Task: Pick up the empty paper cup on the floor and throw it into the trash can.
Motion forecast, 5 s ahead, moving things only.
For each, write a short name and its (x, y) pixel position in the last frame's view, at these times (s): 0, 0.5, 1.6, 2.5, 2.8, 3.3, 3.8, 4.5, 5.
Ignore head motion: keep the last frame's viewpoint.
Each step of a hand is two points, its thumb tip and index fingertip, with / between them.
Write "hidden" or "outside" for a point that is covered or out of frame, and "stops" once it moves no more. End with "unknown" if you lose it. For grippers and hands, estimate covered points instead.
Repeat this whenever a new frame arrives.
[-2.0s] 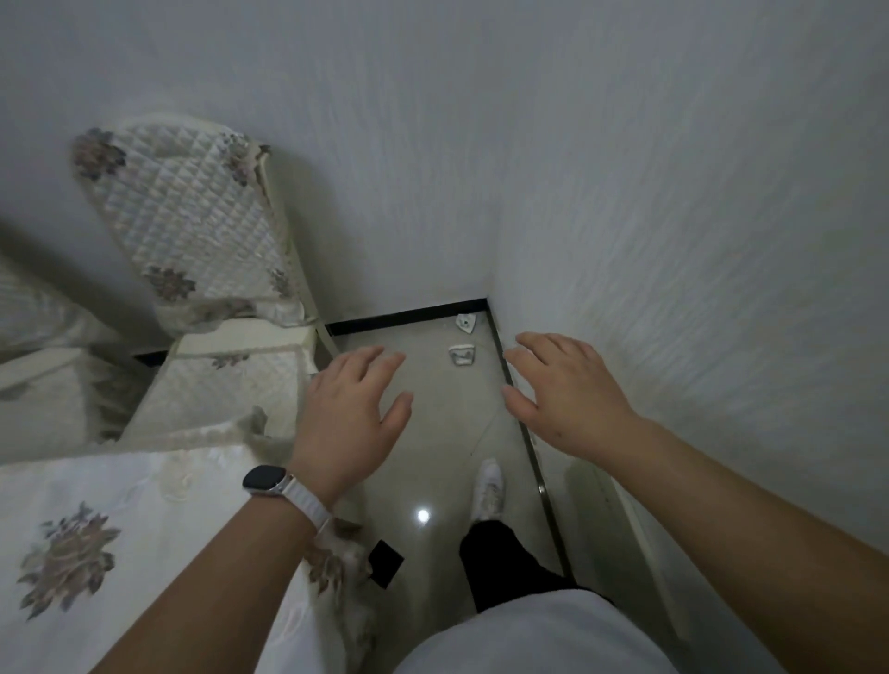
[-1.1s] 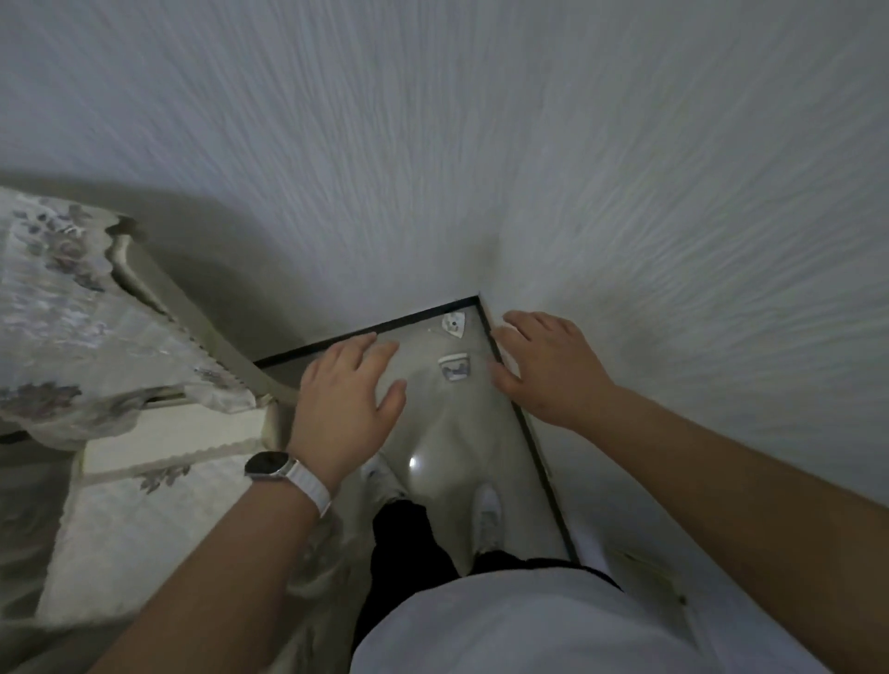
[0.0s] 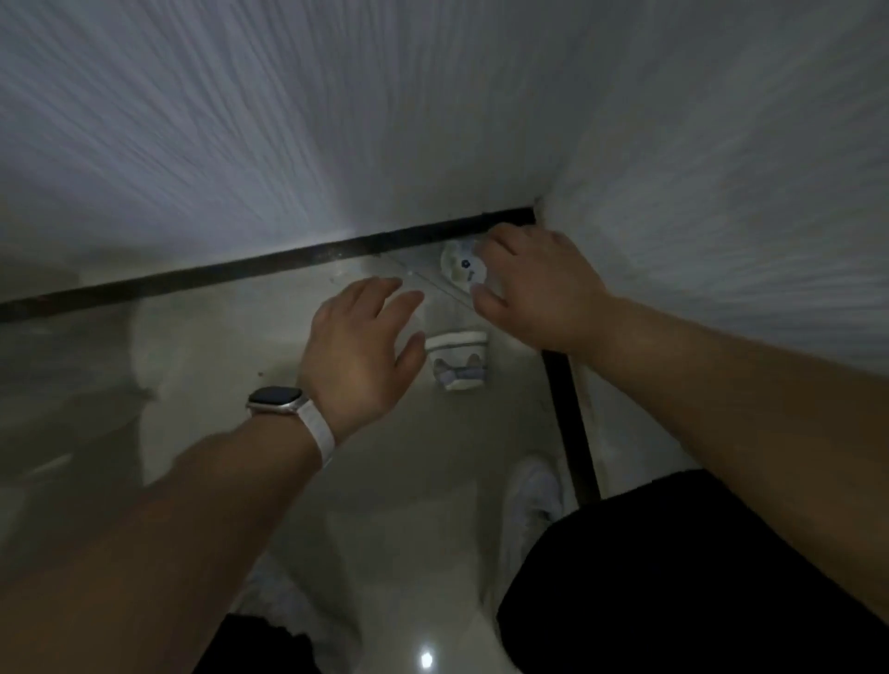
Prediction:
flattened paper cup with blue print: (458, 360) (458, 360) (382, 376) hidden hidden hidden hidden hidden hidden
crushed white paper cup with green print: (463, 264) (456, 266) (432, 269) hidden hidden hidden hidden hidden hidden
left hand: (416, 338)/(411, 302) (444, 340)/(429, 313) (369, 376)/(363, 366) unknown
right hand: (476, 290)/(485, 260) (458, 283)/(459, 248) (442, 275)/(447, 275) unknown

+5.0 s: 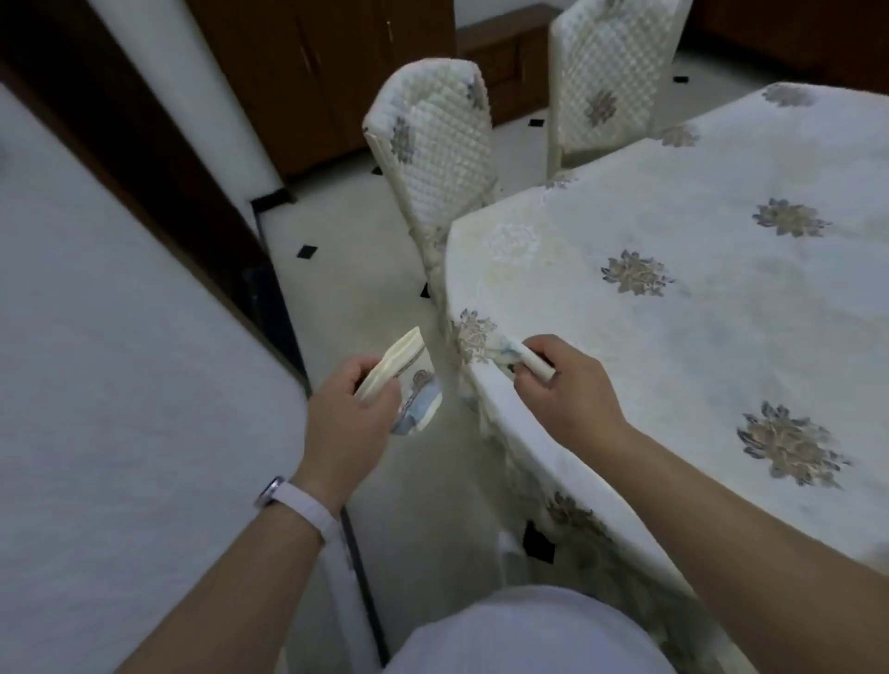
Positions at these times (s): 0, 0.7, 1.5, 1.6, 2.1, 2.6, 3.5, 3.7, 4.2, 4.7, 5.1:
flattened paper cup with blue print: (410, 382) (278, 263) (264, 141) (266, 121) (273, 60) (274, 25) outside outside outside outside outside
crushed white paper cup with green print: (520, 357) (358, 241) (325, 133) (327, 111) (326, 63) (318, 28) outside outside outside outside outside
left hand: (392, 379)/(394, 369) (267, 265)/(264, 253) (254, 138)/(253, 132) (256, 118)/(254, 112) (263, 60)/(260, 52) (267, 25)/(266, 18) outside outside outside outside outside
right hand: (524, 368)/(517, 360) (363, 248)/(357, 241) (328, 139)/(324, 135) (330, 118)/(328, 115) (328, 67)/(326, 64) (323, 36)/(316, 28) outside outside outside outside outside

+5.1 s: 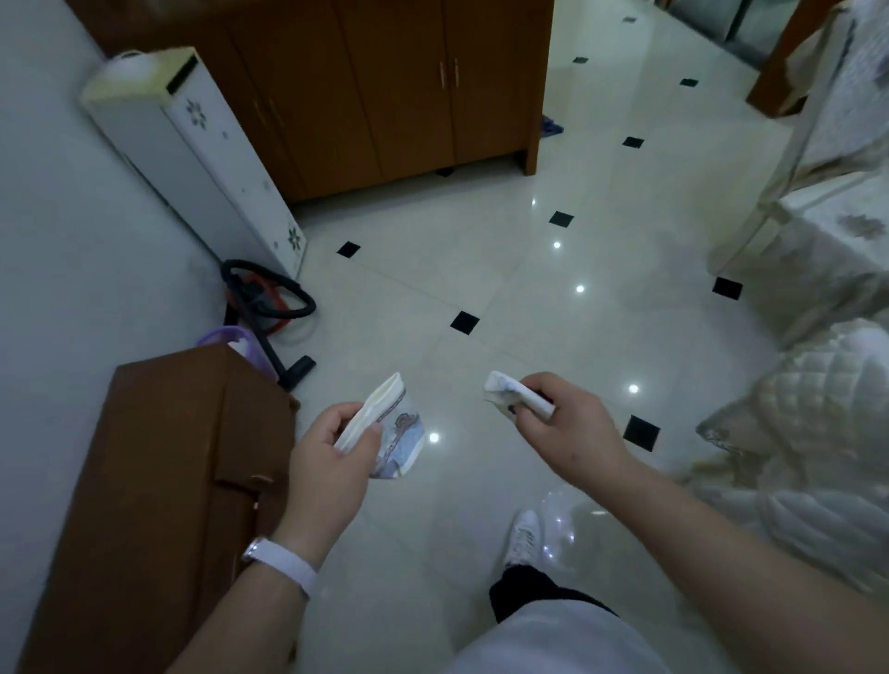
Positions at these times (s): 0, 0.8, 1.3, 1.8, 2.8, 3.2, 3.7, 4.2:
flattened paper cup with blue print: (392, 428) (498, 142) (518, 68) (592, 12) outside outside outside outside
crushed white paper cup with green print: (514, 395) (576, 147) (578, 72) (649, 18) outside outside outside outside
left hand: (374, 425)/(374, 416) (488, 136)/(491, 123) (511, 60)/(514, 51) (586, 5)/outside outside outside outside outside
right hand: (523, 408)/(513, 398) (578, 151)/(574, 142) (577, 73)/(574, 63) (649, 20)/(649, 9) outside outside outside outside

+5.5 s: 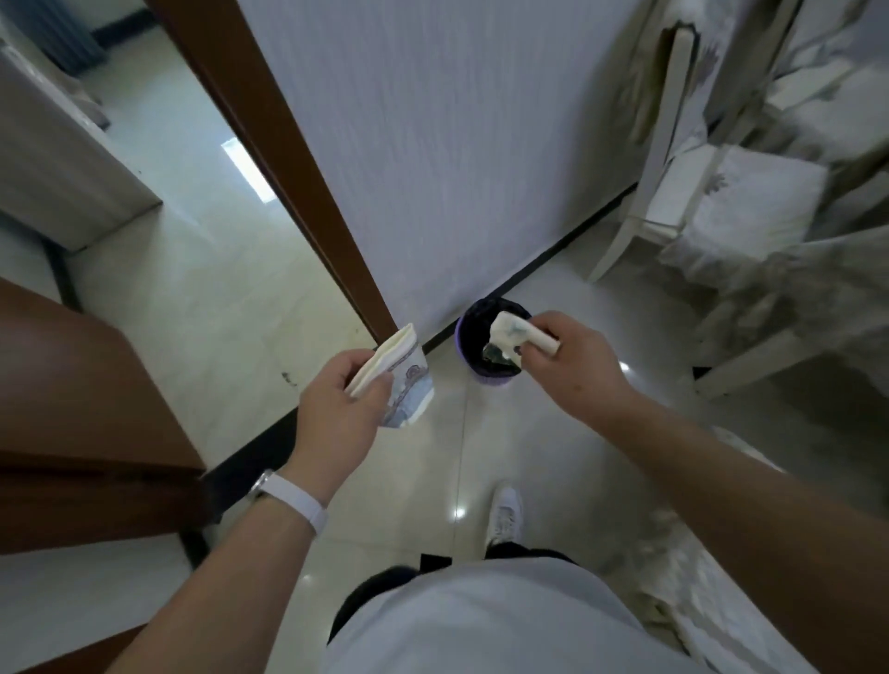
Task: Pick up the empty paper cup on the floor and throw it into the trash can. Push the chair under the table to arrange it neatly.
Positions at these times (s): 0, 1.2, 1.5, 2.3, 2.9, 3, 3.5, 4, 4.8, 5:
flattened paper cup with blue print: (403, 378) (473, 303) (479, 337) (483, 344) (483, 344) (483, 344) (483, 344) hidden hidden hidden
crushed white paper cup with green print: (517, 336) (521, 308) (524, 336) (513, 340) (513, 340) (513, 340) (513, 340) (513, 340) hidden hidden
left hand: (384, 374)/(387, 363) (469, 275)/(470, 271) (476, 316)/(477, 315) (496, 286)/(501, 276) (523, 180)/(536, 172) (535, 160)/(551, 152) (700, 93)/(715, 73) (799, 37)/(805, 23) outside outside
right hand: (529, 346)/(523, 337) (516, 287)/(515, 285) (520, 323)/(519, 321) (524, 302)/(535, 297) (573, 204)/(597, 208) (589, 189)/(615, 192) (769, 117)/(793, 122) outside outside outside

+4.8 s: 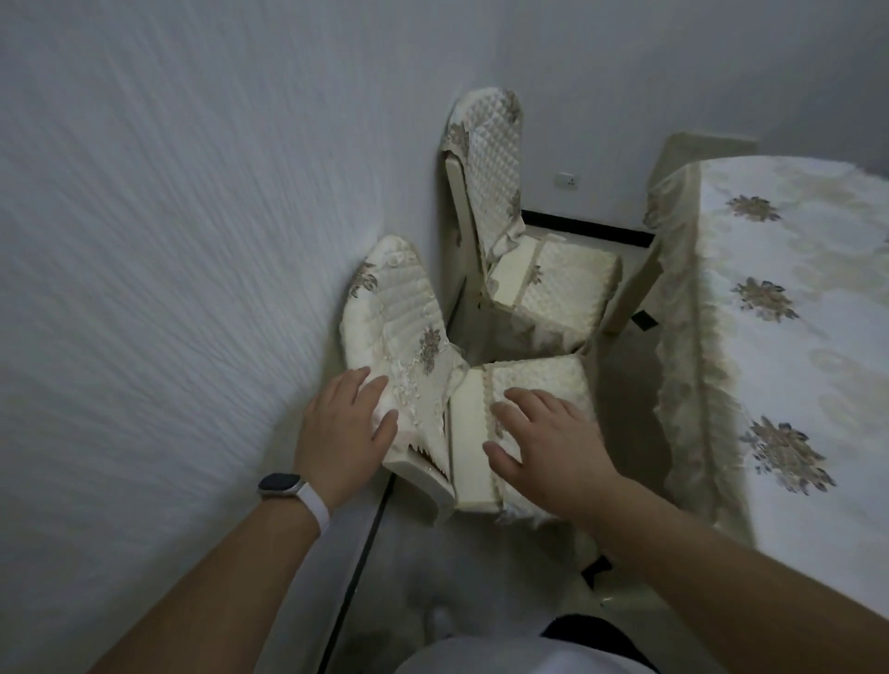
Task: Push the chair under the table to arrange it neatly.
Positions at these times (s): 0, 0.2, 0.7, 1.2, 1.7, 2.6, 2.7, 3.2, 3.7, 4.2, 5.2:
dining chair with quilted cream cover: (447, 410) (447, 410) (442, 415) (438, 403) (454, 398) (494, 390) (498, 389) (519, 390) (523, 390) (528, 365) (560, 354)
left hand: (389, 414)/(378, 387) (390, 405)/(373, 381) (389, 380)/(355, 363) (392, 366)/(355, 352) (406, 367)/(372, 346) (469, 340)/(435, 314) (469, 340)/(438, 313) (506, 334)/(476, 310) (513, 321)/(502, 301) (490, 290)/(499, 264) (573, 284)/(585, 267)
right hand: (491, 445)/(501, 415) (466, 419)/(468, 388) (382, 348)/(366, 328) (366, 340)/(347, 321) (383, 343)/(372, 320) (450, 311)/(435, 290) (453, 309)/(437, 290) (490, 305)/(476, 285) (501, 306)/(486, 283) (496, 310)/(511, 286) (569, 314)/(584, 294)

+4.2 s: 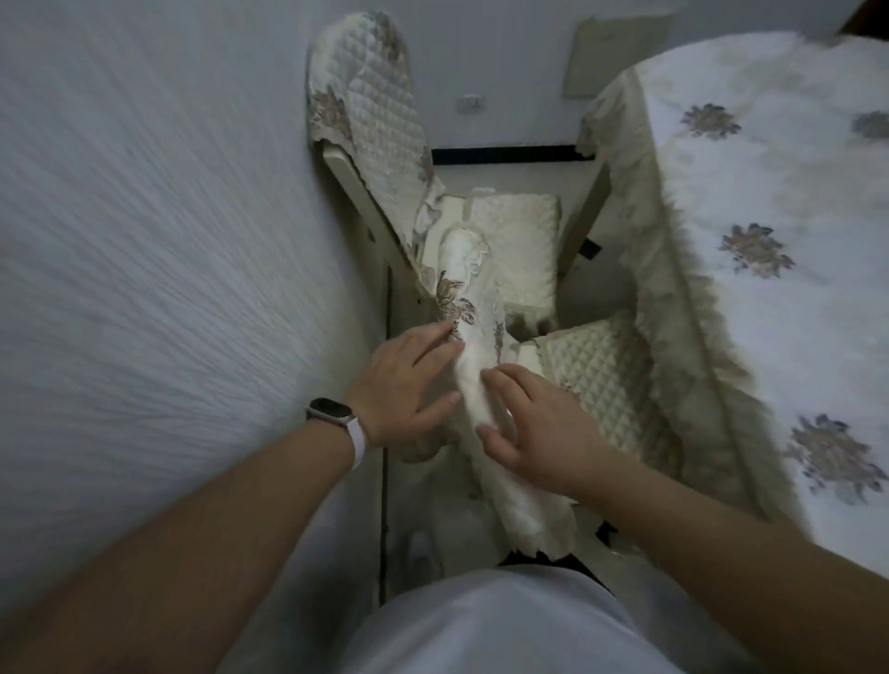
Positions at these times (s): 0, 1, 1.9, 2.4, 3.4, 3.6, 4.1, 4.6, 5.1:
dining chair with quilted cream cover: (503, 382) (580, 345) (747, 294) (731, 243) (749, 313) (753, 323) (731, 332) (729, 333) (718, 313)
left hand: (458, 390)/(457, 340) (573, 354)/(574, 311) (766, 284)/(758, 254) (738, 202)/(740, 196) (743, 291)/(761, 273) (746, 295)/(764, 280) (723, 298)/(735, 292) (722, 295)/(737, 291) (662, 277)/(681, 262)
right hand: (479, 426)/(486, 373) (581, 403)/(592, 365) (774, 314)/(791, 317) (779, 283)/(799, 288) (782, 337)/(814, 371) (776, 349)/(809, 376) (741, 352)/(769, 373) (737, 355)/(769, 368) (707, 323)/(739, 304)

